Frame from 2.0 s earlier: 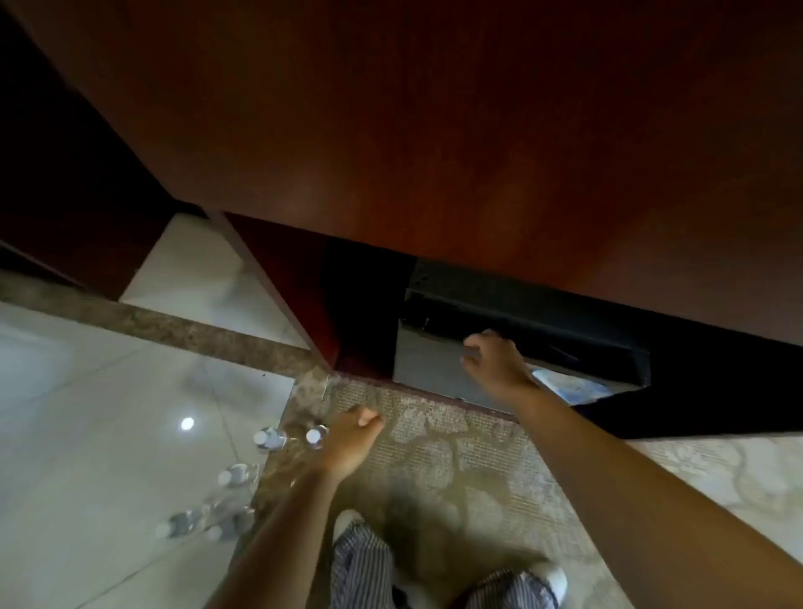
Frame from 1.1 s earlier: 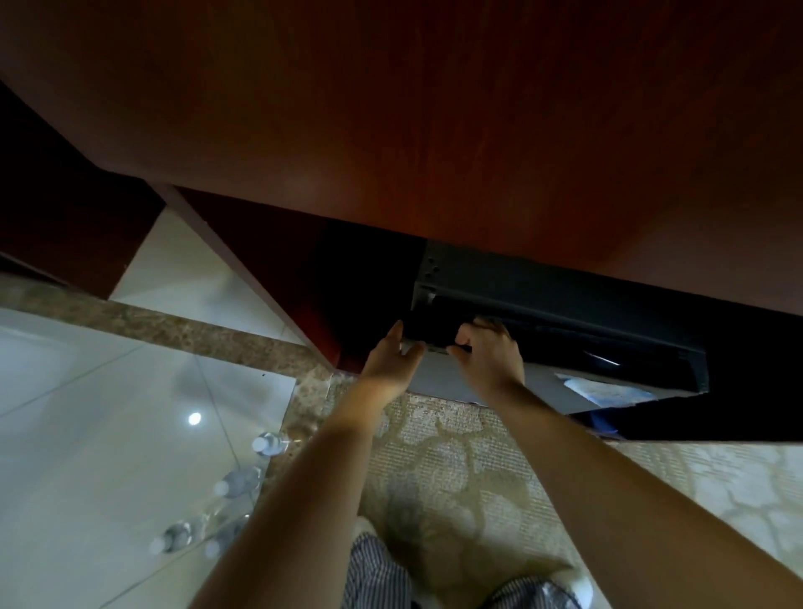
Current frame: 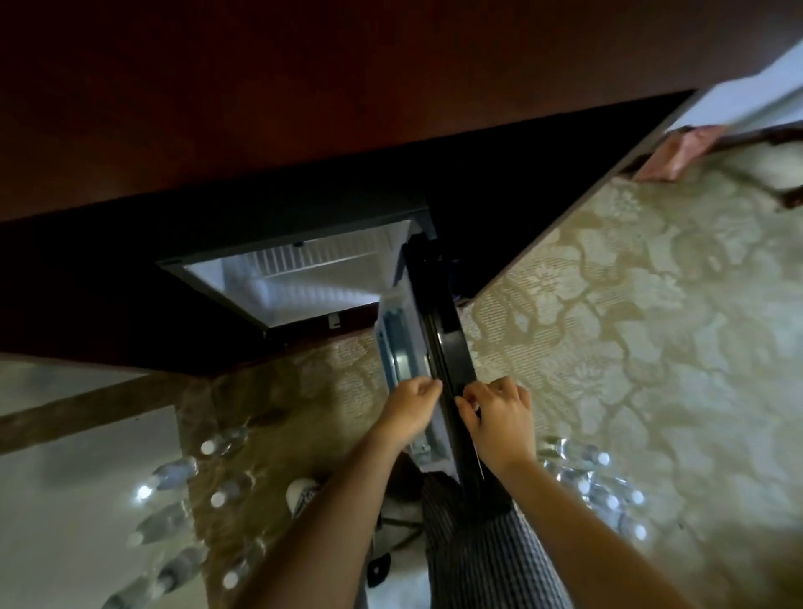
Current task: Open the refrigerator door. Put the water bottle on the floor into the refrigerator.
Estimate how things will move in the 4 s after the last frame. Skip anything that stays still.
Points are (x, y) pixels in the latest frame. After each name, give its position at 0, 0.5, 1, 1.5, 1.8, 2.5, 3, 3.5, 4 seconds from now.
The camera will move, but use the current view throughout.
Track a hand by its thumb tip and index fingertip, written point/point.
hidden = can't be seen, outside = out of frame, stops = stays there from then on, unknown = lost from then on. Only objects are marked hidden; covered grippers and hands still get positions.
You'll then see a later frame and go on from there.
mini refrigerator door: (429, 364) (482, 361) (532, 316) (473, 252) stops
clear water bottle with white cap: (223, 443) (223, 443) (223, 443) (223, 443) (223, 443) (226, 437) (233, 427) (241, 421) (299, 406)
left hand: (442, 378)/(449, 386) (521, 341)/(518, 355) (452, 321)/(453, 336) (246, 410)/(237, 434) (183, 472)/(193, 494) (227, 438)/(206, 427) (225, 421)/(215, 418) (240, 399)/(218, 402) (303, 372)/(277, 391)
right hand: (460, 405)/(468, 412) (543, 331)/(550, 338) (517, 303)/(530, 293) (273, 387)/(285, 383) (203, 430)/(219, 426) (258, 404)/(263, 404) (257, 400)/(259, 403) (247, 426)/(237, 391) (290, 406)/(282, 353)

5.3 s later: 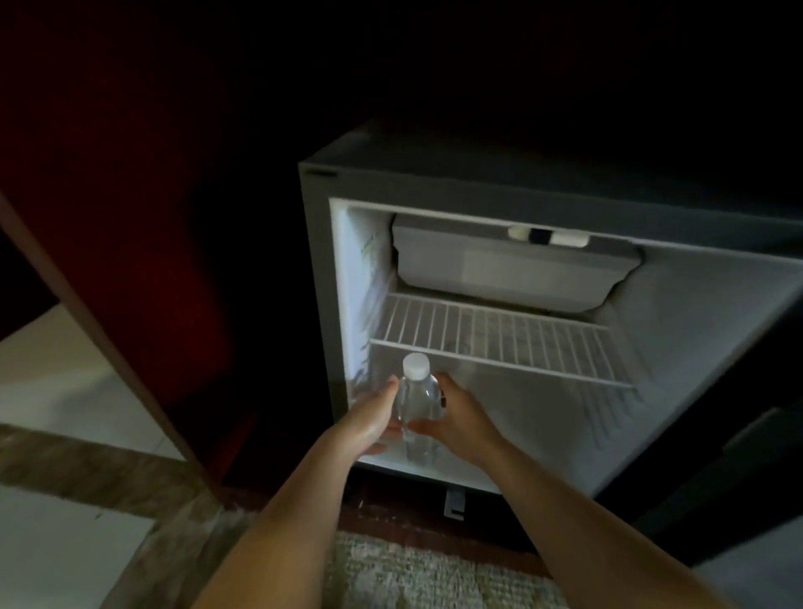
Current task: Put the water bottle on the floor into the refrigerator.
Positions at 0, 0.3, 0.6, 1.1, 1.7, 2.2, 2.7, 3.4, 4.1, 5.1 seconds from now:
clear water bottle with white cap: (418, 408) (418, 386) (419, 355) (416, 342) (412, 327) stops
clear water bottle with red label: outside outside outside outside outside outside outside outside outside (279, 455)
left hand: (394, 374)/(400, 389) (401, 389)/(415, 399) (406, 378)/(421, 378) unknown
right hand: (404, 424)/(421, 381) (410, 408)/(421, 375) (408, 380)/(430, 346) unknown

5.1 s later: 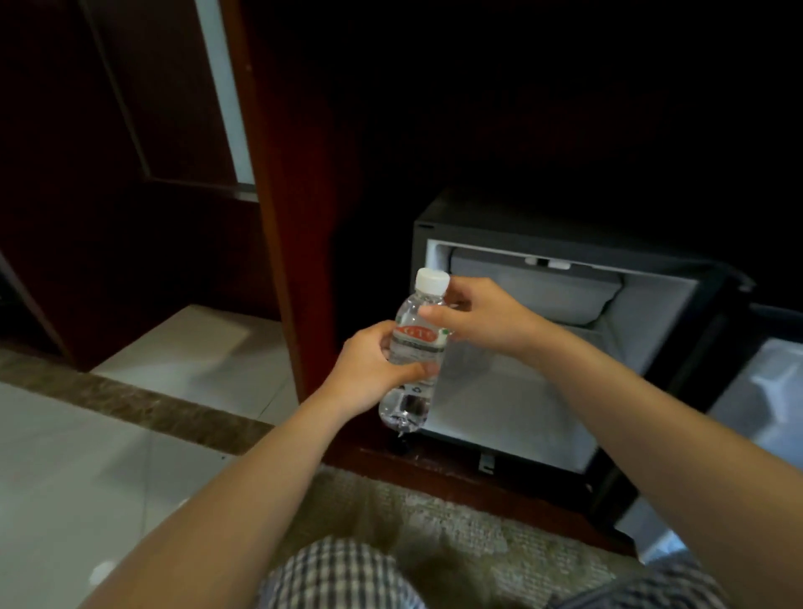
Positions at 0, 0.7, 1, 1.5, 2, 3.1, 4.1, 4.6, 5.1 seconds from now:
clear water bottle with red label: (415, 352) (478, 364) (465, 380) (457, 377) (456, 375) (454, 353) stops
left hand: (437, 369)/(424, 338) (489, 376)/(483, 363) (462, 392)/(459, 380) (443, 380)/(453, 384) (448, 373)/(442, 372) (454, 383)/(447, 390) (255, 417)/(238, 412) outside outside
right hand: (416, 309)/(417, 302) (476, 331)/(481, 322) (458, 360)/(465, 348) (453, 365)/(462, 357) (452, 366)/(458, 361) (455, 362)/(468, 358) (288, 388)/(299, 389) outside outside

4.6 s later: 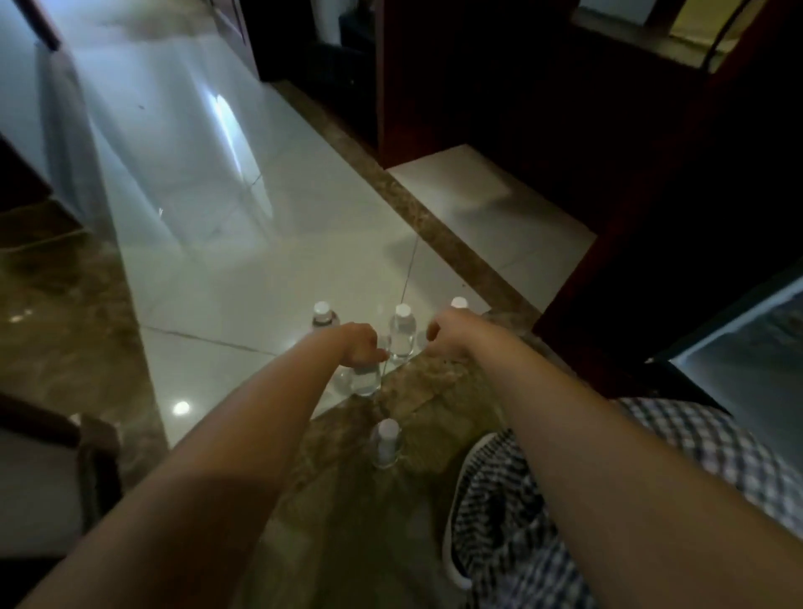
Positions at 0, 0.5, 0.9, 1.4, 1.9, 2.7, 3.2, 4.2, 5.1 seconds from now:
clear water bottle with white cap: (385, 443) (377, 442) (374, 445) (394, 420) (505, 338) outside outside outside outside
left hand: (388, 351)/(373, 348) (376, 473)/(376, 448) (382, 477)/(376, 435) (411, 460)/(399, 406) (512, 370)/(501, 346) outside outside (797, 389)/(794, 374) outside
right hand: (423, 347)/(428, 345) (386, 448)/(387, 426) (384, 441)/(382, 424) (388, 385)/(393, 379) (504, 280)/(518, 291) outside outside outside outside

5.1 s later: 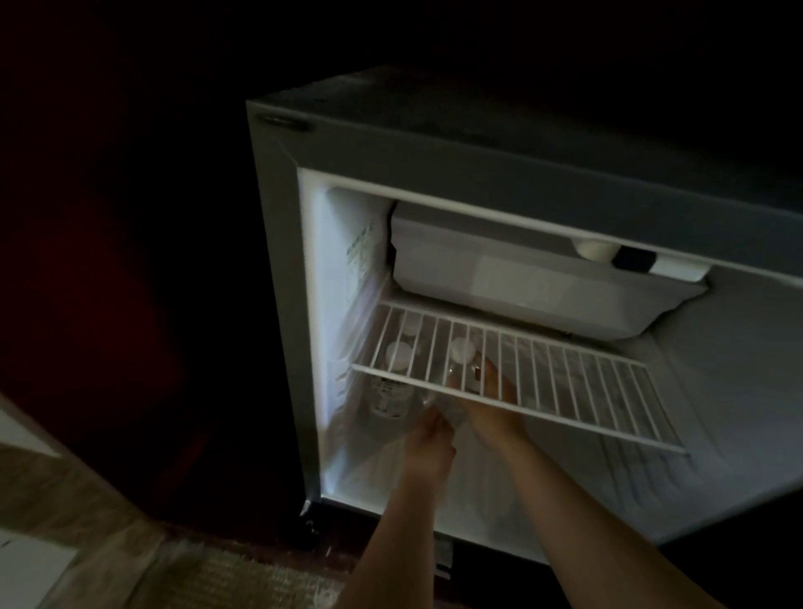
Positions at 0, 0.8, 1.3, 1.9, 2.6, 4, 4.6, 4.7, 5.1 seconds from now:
clear water bottle with white cap: (454, 377) (453, 360) (452, 351) stops
clear water bottle with white cap: outside outside outside outside outside outside outside outside (399, 538)

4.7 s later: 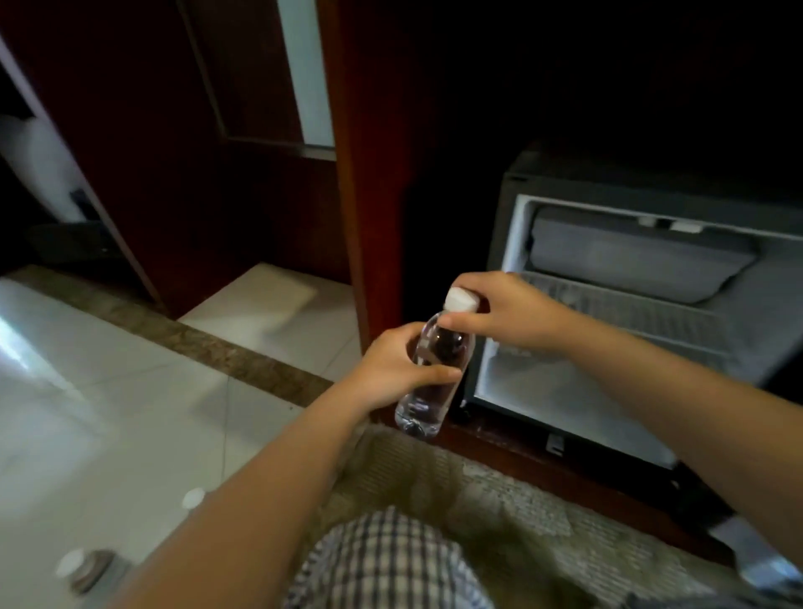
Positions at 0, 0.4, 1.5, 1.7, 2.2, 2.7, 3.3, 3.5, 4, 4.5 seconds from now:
clear water bottle with white cap: (437, 364) (557, 358) (559, 357) (563, 352) (560, 336) (563, 332) (565, 324) (565, 324) hidden hidden
left hand: (461, 369)/(453, 334) (576, 370)/(566, 327) (554, 346)/(558, 358) (552, 342)/(561, 353) (544, 346)/(551, 353) (546, 342)/(544, 349) (503, 350)/(497, 375) (459, 334)/(451, 351) (194, 455)/(196, 464) outside
right hand: (433, 320)/(452, 315) (555, 320)/(571, 313) (554, 346)/(561, 336) (559, 340)/(566, 337) (559, 328)/(569, 324) (552, 334)/(574, 327) (540, 356)/(542, 370) (502, 347)/(505, 361) (249, 440)/(269, 437) outside/(147, 585)

